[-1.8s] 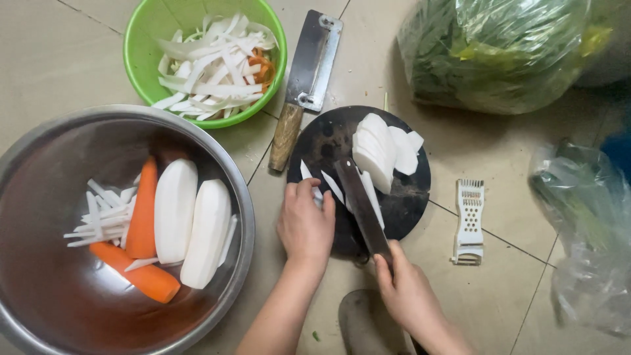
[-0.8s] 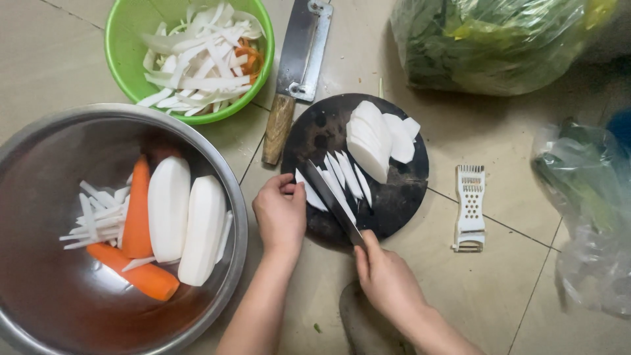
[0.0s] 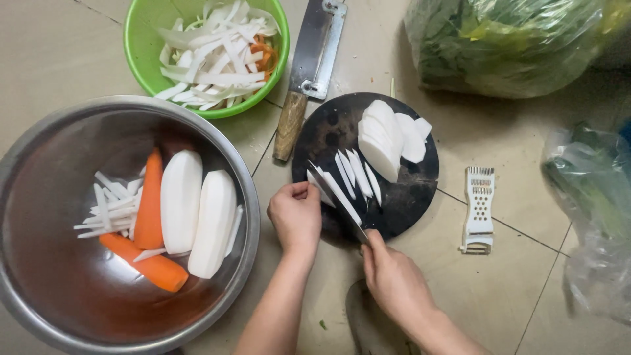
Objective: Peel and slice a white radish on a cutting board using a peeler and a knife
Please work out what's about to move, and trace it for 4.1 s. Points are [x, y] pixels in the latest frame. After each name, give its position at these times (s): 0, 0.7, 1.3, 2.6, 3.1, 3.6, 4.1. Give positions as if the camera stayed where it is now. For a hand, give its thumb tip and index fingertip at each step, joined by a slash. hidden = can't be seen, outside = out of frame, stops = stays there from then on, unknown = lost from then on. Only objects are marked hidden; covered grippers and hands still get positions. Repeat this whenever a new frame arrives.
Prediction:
steel kitchen knife: [344, 209] [341, 210] [347, 208] [442, 225] [423, 209] [230, 228] [238, 248]
bunch of white radish strips: [349, 181] [349, 181] [349, 181] [436, 199] [403, 187] [172, 224] [147, 217]
left hand: [309, 188]/[309, 190] [310, 187]/[309, 192] [312, 192]/[311, 195] [344, 177]/[341, 176] [350, 196]/[344, 181] [157, 236]/[124, 188] [189, 247]/[178, 204]
right hand: [367, 253]/[369, 243] [364, 257]/[367, 245] [370, 252]/[373, 242] [459, 276]/[462, 244] [436, 262]/[442, 228] [269, 264]/[261, 227] [278, 286]/[262, 248]

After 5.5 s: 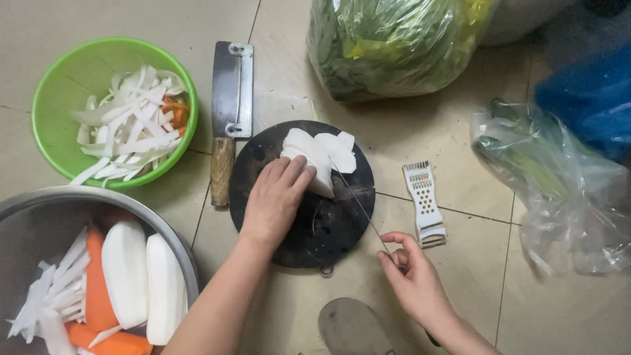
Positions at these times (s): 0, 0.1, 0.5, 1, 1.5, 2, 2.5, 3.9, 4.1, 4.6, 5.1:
steel kitchen knife: [369, 220] [368, 220] [368, 222] [366, 231] [327, 214] [328, 211] [332, 230] [319, 222] [325, 231] [312, 220] [323, 233]
oval white radish slice: [310, 181] [308, 182] [307, 195] [304, 206] [282, 212] [296, 211] [302, 208] [306, 211] stops
left hand: [304, 185]/[310, 167] [306, 183]/[310, 166] [300, 188]/[302, 176] [294, 196]/[298, 187] [294, 219]/[256, 212] [292, 228]/[288, 207] [307, 225]/[303, 205] [306, 227]/[301, 207] stops
right hand: [384, 260]/[381, 240] [381, 261]/[379, 243] [383, 262]/[379, 242] [376, 261]/[372, 242] [352, 256]/[343, 229] [357, 254]/[353, 231] [362, 274]/[357, 247] [348, 261]/[349, 254] [362, 281]/[355, 260] [338, 257]/[339, 249] [358, 279]/[357, 270]

